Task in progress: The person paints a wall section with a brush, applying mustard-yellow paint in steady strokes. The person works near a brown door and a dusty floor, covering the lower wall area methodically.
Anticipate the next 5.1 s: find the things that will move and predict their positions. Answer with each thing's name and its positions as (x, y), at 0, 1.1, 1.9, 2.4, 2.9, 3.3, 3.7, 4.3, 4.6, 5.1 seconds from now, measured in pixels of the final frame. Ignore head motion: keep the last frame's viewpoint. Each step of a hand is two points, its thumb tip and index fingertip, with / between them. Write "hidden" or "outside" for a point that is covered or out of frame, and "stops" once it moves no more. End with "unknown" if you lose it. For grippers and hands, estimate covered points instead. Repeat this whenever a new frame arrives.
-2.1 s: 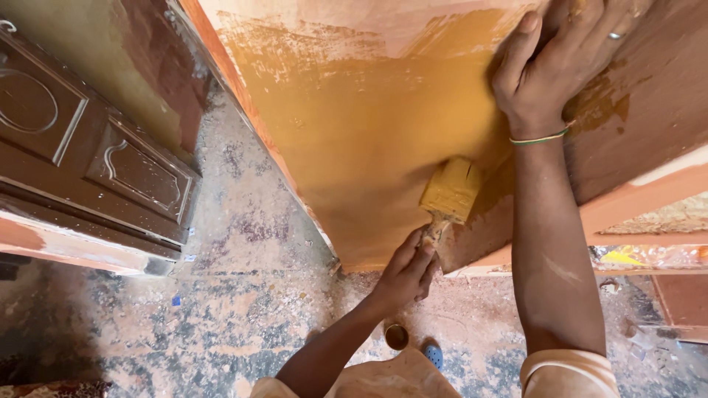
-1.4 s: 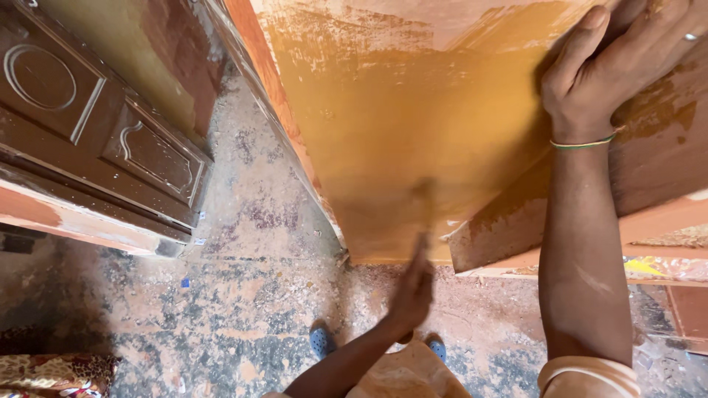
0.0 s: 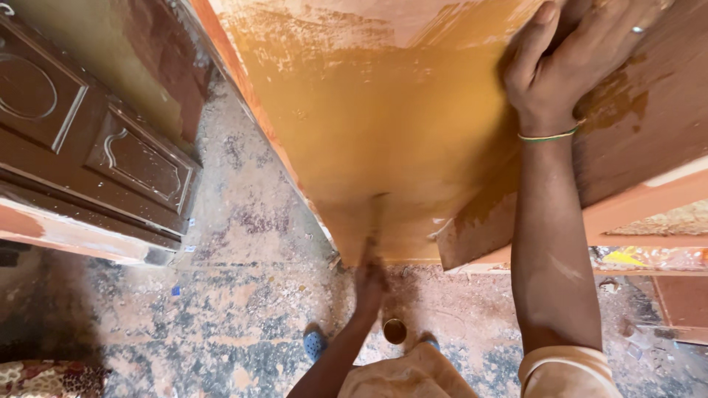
wide paintbrush with wooden handle: (374, 224) (329, 224) (435, 205) (324, 200) (417, 187) (276, 212) (470, 193) (271, 185) (266, 139) (339, 245)
left hand: (379, 259)/(370, 238) (347, 261)/(344, 244) (427, 250)/(419, 223) (353, 240)/(355, 232) (416, 238)/(412, 222) (325, 245)/(307, 227) (463, 252)/(454, 207) (289, 247)/(271, 210) (289, 224)/(263, 186) (330, 273)/(331, 248)

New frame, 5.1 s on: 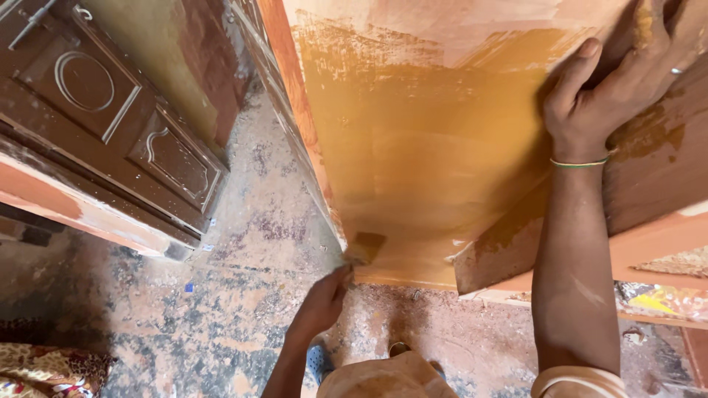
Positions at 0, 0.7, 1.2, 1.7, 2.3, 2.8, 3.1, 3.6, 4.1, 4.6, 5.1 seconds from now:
wide paintbrush with wooden handle: (360, 253) (286, 234) (464, 238) (320, 237) (438, 237) (334, 229) (373, 228) (368, 220) (324, 222) (464, 235) (340, 213)
left hand: (348, 280)/(351, 256) (319, 267)/(298, 251) (454, 284)/(455, 264) (346, 266)/(328, 253) (428, 279)/(429, 258) (342, 273)/(335, 250) (377, 271)/(374, 252) (363, 266)/(362, 246) (333, 269)/(325, 248) (454, 281)/(449, 260) (347, 263)/(338, 244)
right hand: (594, 40)/outside (596, 52)/(654, 26) (597, 53)/(646, 23) (596, 47)/(645, 17) (593, 57)/(639, 20) (526, 177)/(560, 145) (478, 230)/(508, 201) (484, 235)/(509, 201) (470, 235)/(503, 201) (471, 246)/(497, 211) (470, 246)/(504, 202)

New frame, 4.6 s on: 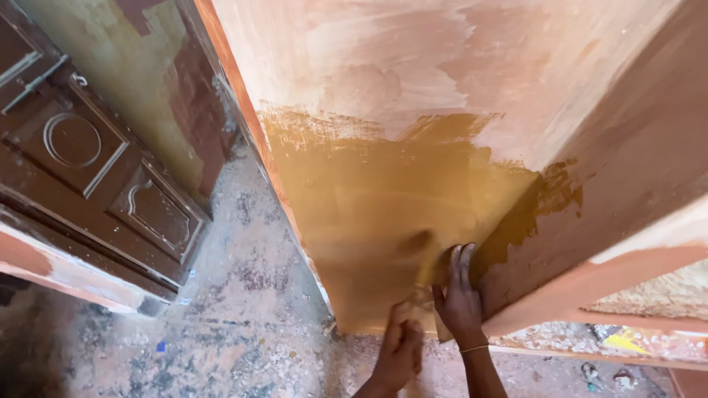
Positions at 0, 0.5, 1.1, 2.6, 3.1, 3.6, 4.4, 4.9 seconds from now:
wide paintbrush with wooden handle: (425, 274) (304, 260) (486, 282) (374, 261) (313, 268) (362, 256) (316, 234) (337, 293)
left hand: (418, 322)/(414, 300) (311, 309)/(304, 290) (454, 324)/(456, 304) (371, 308)/(366, 289) (331, 320)/(321, 297) (381, 301)/(377, 287) (320, 296)/(308, 268) (333, 322)/(329, 302)
right hand: (437, 285)/(457, 249) (434, 285)/(460, 240) (429, 282)/(457, 239) (432, 288)/(460, 241) (435, 265)/(468, 230) (435, 263)/(465, 221) stops

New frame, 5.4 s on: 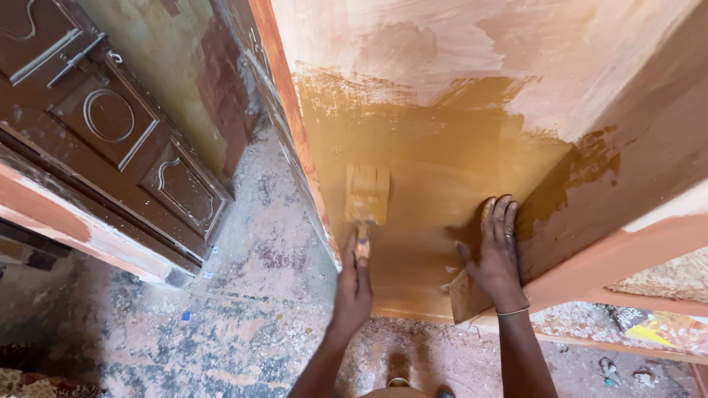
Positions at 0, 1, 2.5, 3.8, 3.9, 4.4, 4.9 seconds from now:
wide paintbrush with wooden handle: (366, 206) (403, 237) (444, 233) (415, 228) (403, 242) (338, 245) (429, 257)
left hand: (363, 261)/(352, 234) (400, 280)/(392, 255) (430, 276)/(430, 251) (399, 277)/(396, 250) (389, 286)/(386, 263) (349, 295)/(337, 271) (415, 299)/(415, 283)
right hand: (458, 242)/(495, 197) (458, 243)/(494, 198) (474, 247)/(495, 197) (465, 243)/(491, 197) stops

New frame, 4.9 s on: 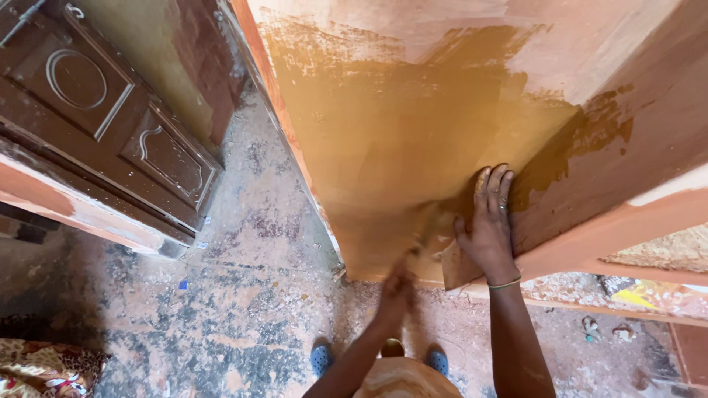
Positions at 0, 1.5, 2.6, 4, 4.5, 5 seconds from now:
wide paintbrush with wooden handle: (424, 232) (290, 235) (307, 219) (438, 197) (336, 195) (409, 182)
left hand: (409, 274)/(409, 258) (321, 262)/(309, 251) (337, 261)/(329, 245) (437, 266)/(427, 233) (344, 250)/(329, 222) (410, 252)/(401, 229)
right hand: (459, 216)/(490, 168) (463, 217)/(495, 167) (470, 221)/(495, 167) stops

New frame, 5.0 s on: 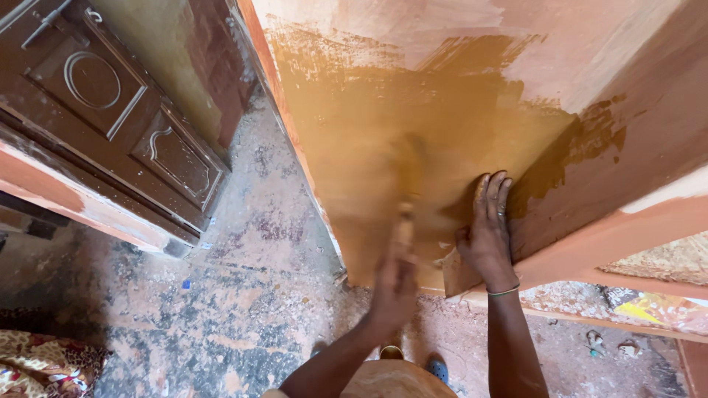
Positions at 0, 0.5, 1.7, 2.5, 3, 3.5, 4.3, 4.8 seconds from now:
wide paintbrush with wooden handle: (408, 188) (385, 180) (410, 166) (429, 210) (426, 229) (450, 181) (416, 182) (394, 251)
left hand: (408, 257)/(400, 234) (376, 243)/(370, 211) (388, 233)/(384, 200) (406, 269)/(419, 238) (412, 267)/(411, 245) (426, 243)/(426, 218) (393, 252)/(409, 241) (384, 283)/(389, 288)

